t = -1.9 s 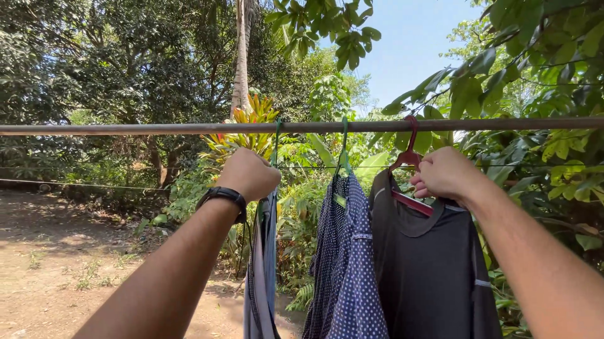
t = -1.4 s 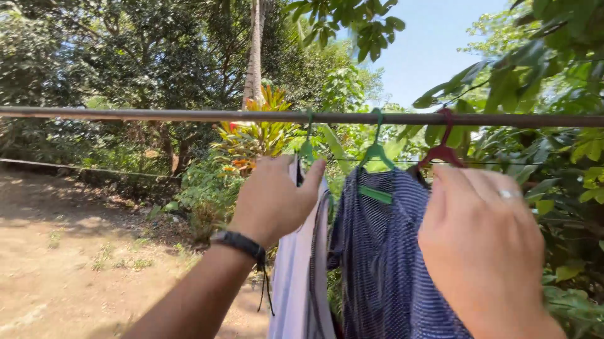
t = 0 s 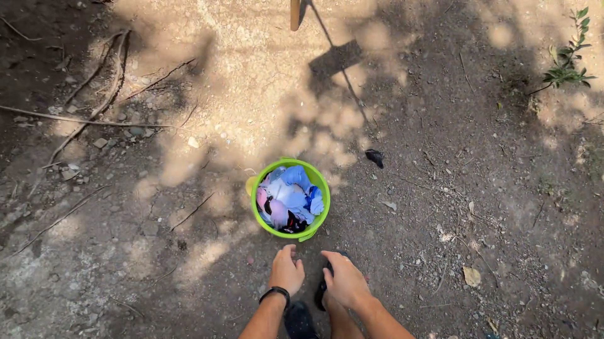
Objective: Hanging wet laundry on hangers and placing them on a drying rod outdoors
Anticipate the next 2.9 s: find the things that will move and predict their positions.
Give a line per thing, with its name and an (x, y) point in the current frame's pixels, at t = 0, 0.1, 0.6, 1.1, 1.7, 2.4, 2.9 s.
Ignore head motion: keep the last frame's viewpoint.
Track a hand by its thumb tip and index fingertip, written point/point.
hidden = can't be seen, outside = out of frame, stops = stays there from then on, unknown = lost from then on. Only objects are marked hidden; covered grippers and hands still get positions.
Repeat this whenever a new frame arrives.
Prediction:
blue and white sleeveless jersey: (300, 185) (300, 185) (303, 185) (318, 186) (355, 156) hidden outside
left hand: (298, 261)/(296, 247) (298, 244)/(296, 233) (318, 213)/(312, 213) (320, 215)/(320, 212) (283, 131)/(283, 133) unknown
right hand: (326, 271)/(323, 254) (327, 252)/(323, 238) (335, 234)/(330, 226) (328, 233)/(327, 210) (372, 212)/(355, 165) outside outside

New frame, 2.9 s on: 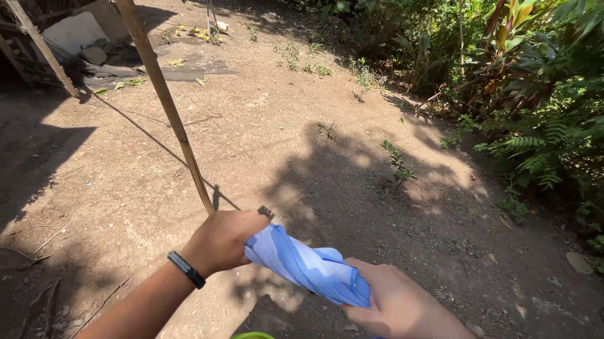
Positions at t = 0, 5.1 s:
blue and white sleeveless jersey: (307, 266) (338, 221)
left hand: (261, 245)/(265, 242) (313, 197)/(320, 214)

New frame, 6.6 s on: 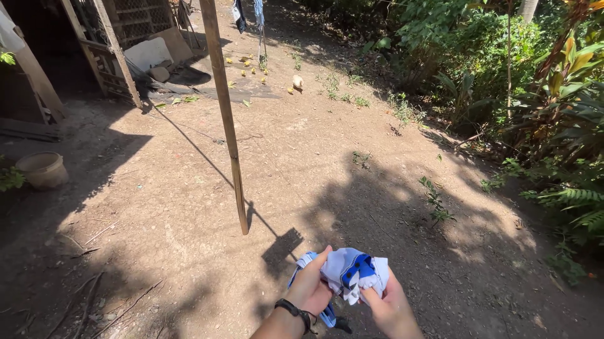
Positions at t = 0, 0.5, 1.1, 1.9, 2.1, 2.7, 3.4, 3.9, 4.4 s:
blue and white sleeveless jersey: (349, 273) (331, 307) (278, 322) (312, 318) (306, 330) (300, 328) (296, 320) (283, 275) (295, 214)
left hand: (332, 248)/(337, 255) (324, 292)/(324, 266) (169, 260)/(204, 248) (297, 312)/(271, 263) (311, 298)/(307, 284) (291, 279)/(293, 272) (300, 245)/(307, 237) (208, 218)/(210, 212) (253, 175)/(268, 156)
right hand: (360, 284)/(358, 267) (340, 276)/(339, 258) (369, 264)/(359, 259) (333, 260)/(327, 264) (323, 263)/(322, 253) (341, 256)/(343, 266) (297, 238)/(296, 235) (351, 227)/(365, 223) (347, 176)/(337, 156)

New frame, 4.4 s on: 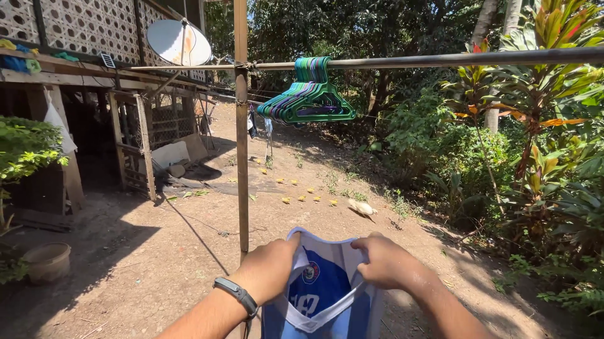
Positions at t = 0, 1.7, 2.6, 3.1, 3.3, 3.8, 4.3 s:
blue and white sleeveless jersey: (319, 301) (268, 263) outside outside outside outside outside
green plastic hanger: (319, 102) (365, 241) (356, 293) (357, 284) (371, 297) (361, 326) outside
left hand: (284, 263)/(296, 247) (256, 215)/(270, 206) (276, 313)/(293, 324) (324, 315)/(301, 311) (338, 306)/(297, 310) (324, 338)/(274, 329) outside
right hand: (364, 266)/(353, 247) (417, 270)/(409, 267) (420, 316)/(422, 312) (420, 296)/(421, 295) outside outside outside

